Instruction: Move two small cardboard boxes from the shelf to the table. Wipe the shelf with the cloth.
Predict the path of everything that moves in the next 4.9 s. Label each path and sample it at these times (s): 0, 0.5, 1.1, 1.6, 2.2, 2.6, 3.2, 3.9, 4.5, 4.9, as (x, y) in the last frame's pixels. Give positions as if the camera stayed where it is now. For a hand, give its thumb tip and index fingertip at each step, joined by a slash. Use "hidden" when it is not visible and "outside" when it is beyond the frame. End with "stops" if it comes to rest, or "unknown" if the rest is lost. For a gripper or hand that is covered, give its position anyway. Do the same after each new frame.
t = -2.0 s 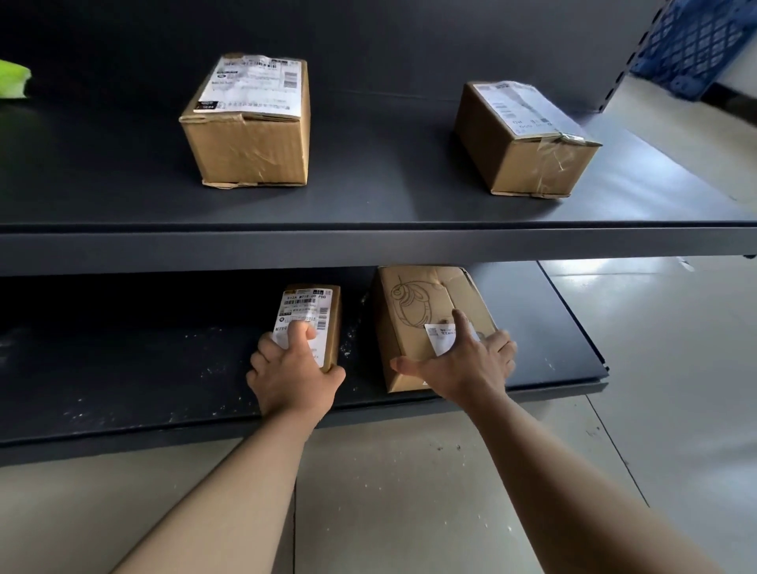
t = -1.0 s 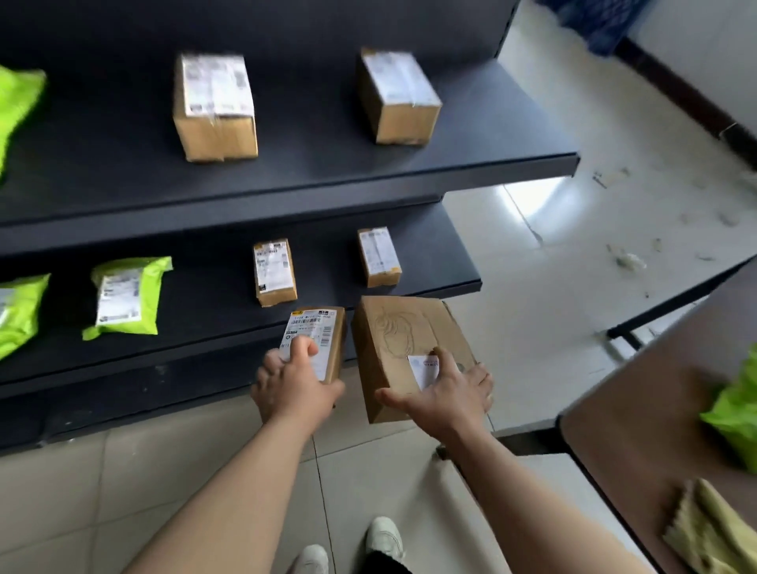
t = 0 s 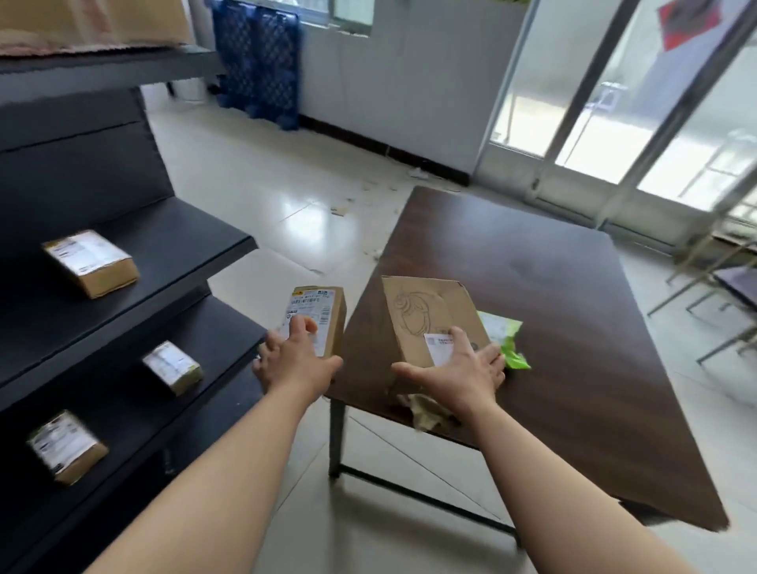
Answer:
small narrow cardboard box with white label: (313, 323) (491, 317) (560, 333) (551, 333) stops
larger cardboard box with line drawing: (433, 330) (593, 345) (644, 377) (627, 372) (628, 368) (632, 368) (632, 368) (632, 368) (632, 368) hidden
yellow-green cloth: (428, 411) (428, 411) (428, 411) (428, 411) (428, 411) (428, 411) (428, 411) (429, 391) (408, 339) (364, 370)
left hand: (335, 358)/(309, 330) (514, 350)/(492, 325) (582, 360)/(561, 337) (569, 360)/(552, 335) (566, 349)/(546, 334) (528, 333)/(523, 331) (397, 380)/(392, 376) (388, 373)/(391, 370) (336, 340)/(346, 337) (291, 386)/(297, 373)
right hand: (394, 362)/(454, 325) (584, 366)/(634, 345) (630, 377)/(678, 377) (607, 371)/(656, 368) (607, 377)/(645, 361) (589, 360)/(596, 349) (489, 381)/(482, 371) (462, 390)/(459, 375) (444, 323)/(430, 305) (372, 341)/(341, 329)

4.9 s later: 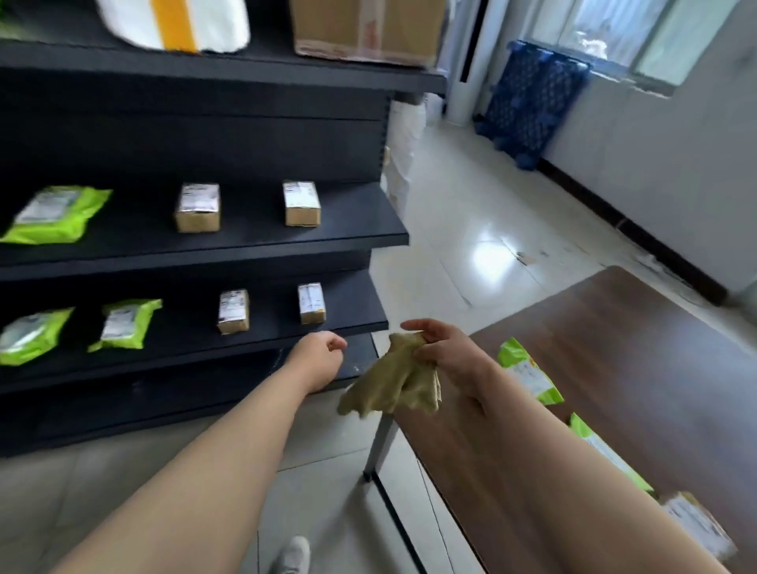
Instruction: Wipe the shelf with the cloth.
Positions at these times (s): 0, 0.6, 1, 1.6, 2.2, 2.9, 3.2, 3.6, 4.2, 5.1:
yellow-green cloth: (396, 379) (209, 387) (33, 401) outside outside outside outside (65, 425) (82, 420) (42, 417)
left hand: (335, 350)/(347, 344) (169, 368)/(169, 371) outside outside outside outside outside (22, 445)/(28, 443) (17, 442)/(9, 434) (6, 437)/(1, 428)
right hand: (419, 360)/(400, 332) (242, 348)/(213, 326) (85, 349)/(86, 348) outside outside outside (1, 410)/(7, 400) (75, 415)/(68, 406) (78, 427)/(81, 407) (54, 420)/(36, 413)

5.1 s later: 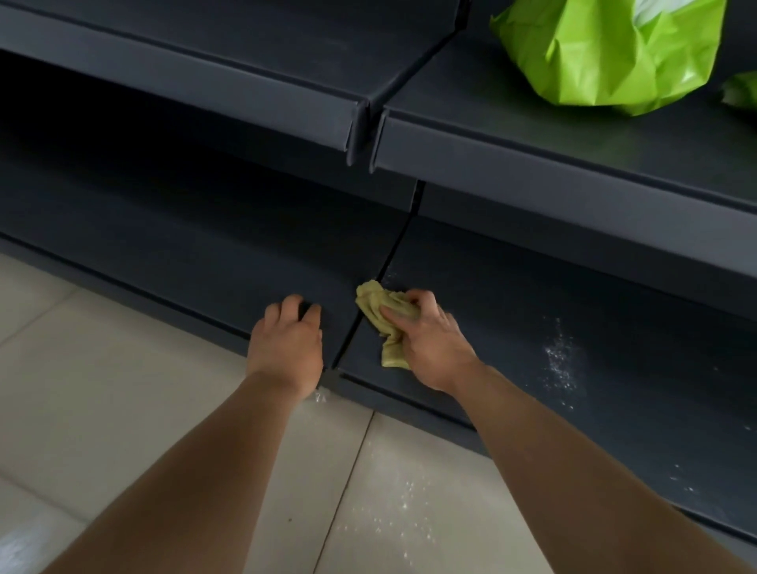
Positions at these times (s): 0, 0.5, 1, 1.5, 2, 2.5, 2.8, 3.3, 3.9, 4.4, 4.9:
yellow-green cloth: (386, 317) (400, 253) (406, 243) (472, 248) (392, 278) (525, 300) (592, 333) (533, 345) (528, 377) (643, 432) (645, 399)
left hand: (319, 324)/(315, 297) (329, 306)/(335, 270) (337, 310)/(360, 270) (339, 304)/(362, 268) (335, 301)/(354, 267) (384, 320)/(398, 281) (395, 330)/(404, 289) (402, 352)/(411, 309) (411, 371)/(412, 327) (469, 390)/(473, 340) (500, 380)/(503, 338)
right hand: (404, 338)/(379, 302) (408, 284)/(402, 244) (404, 272)/(393, 230) (450, 285)/(455, 245) (384, 316)/(373, 272) (505, 328)/(512, 287) (572, 371)/(575, 319) (516, 388)/(523, 329) (502, 422)/(507, 361) (635, 479)/(626, 409) (627, 437)/(616, 378)

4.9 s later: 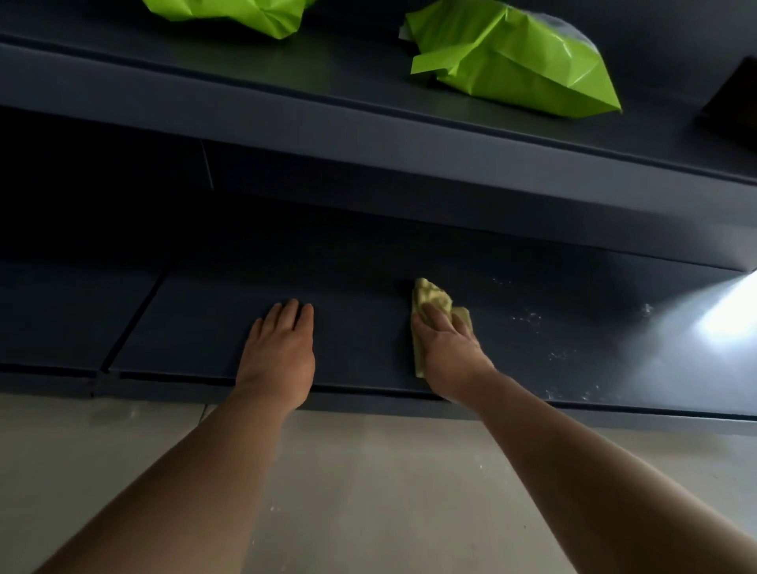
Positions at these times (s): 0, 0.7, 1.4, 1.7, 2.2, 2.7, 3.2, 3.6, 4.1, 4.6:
yellow-green cloth: (435, 316) (334, 230) (487, 251) (446, 266) (558, 298) (564, 330) (503, 337) (520, 348) (626, 352) (664, 325)
left hand: (305, 334)/(305, 294) (301, 283)/(302, 264) (334, 285)/(314, 259) (358, 298)/(358, 280) (405, 316)/(394, 284) (413, 334)/(407, 301) (409, 335)/(408, 301) (420, 343)/(421, 300) (531, 351)/(513, 322) (529, 337)/(508, 305)
right hand: (426, 353)/(414, 306) (339, 266)/(312, 231) (471, 284)/(467, 248) (437, 301)/(423, 261) (524, 316)/(531, 286) (537, 351)/(543, 319) (466, 367)/(475, 330) (499, 392)/(495, 347) (606, 389)/(597, 345) (652, 358)/(643, 317)

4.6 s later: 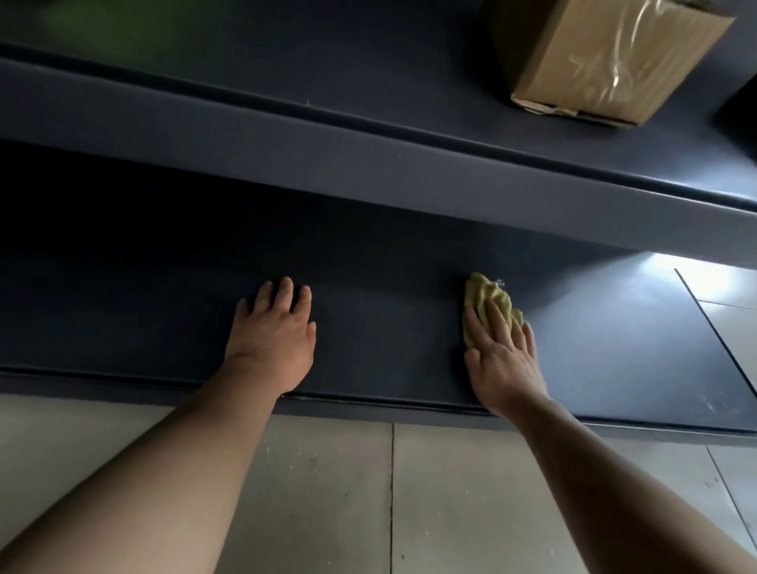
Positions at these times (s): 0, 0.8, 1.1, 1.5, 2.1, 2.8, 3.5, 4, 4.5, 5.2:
yellow-green cloth: (490, 308) (505, 302) (411, 316) (541, 344) (540, 276) (546, 272) (661, 319) (577, 333) (612, 364) (724, 390)
left hand: (311, 317)/(304, 278) (328, 315)/(304, 281) (326, 318)/(308, 280) (367, 330)/(362, 287) (399, 307)/(406, 271) (412, 308)/(423, 268) (508, 323)/(522, 295) (505, 334)/(514, 309) (478, 345)/(480, 332) (550, 355)/(553, 352)
right hand: (469, 345)/(471, 298) (478, 322)/(489, 289) (390, 366)/(396, 314) (514, 376)/(528, 332) (524, 305)/(523, 269) (530, 298)/(531, 264) (637, 335)/(641, 308) (557, 372)/(555, 330) (569, 403)/(585, 355) (695, 424)/(707, 378)

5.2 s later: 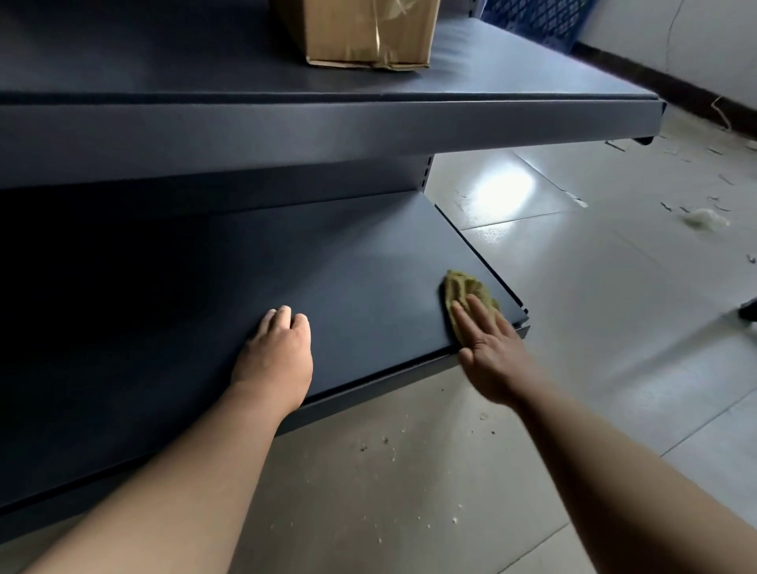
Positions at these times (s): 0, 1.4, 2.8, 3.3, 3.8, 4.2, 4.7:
yellow-green cloth: (470, 301) (514, 297) (237, 411) outside hidden hidden hidden
left hand: (294, 338)/(300, 332) (347, 306)/(354, 275) (130, 451)/(162, 441) outside unknown
right hand: (459, 343)/(457, 295) (484, 316)/(481, 301) (270, 455)/(227, 397) unknown

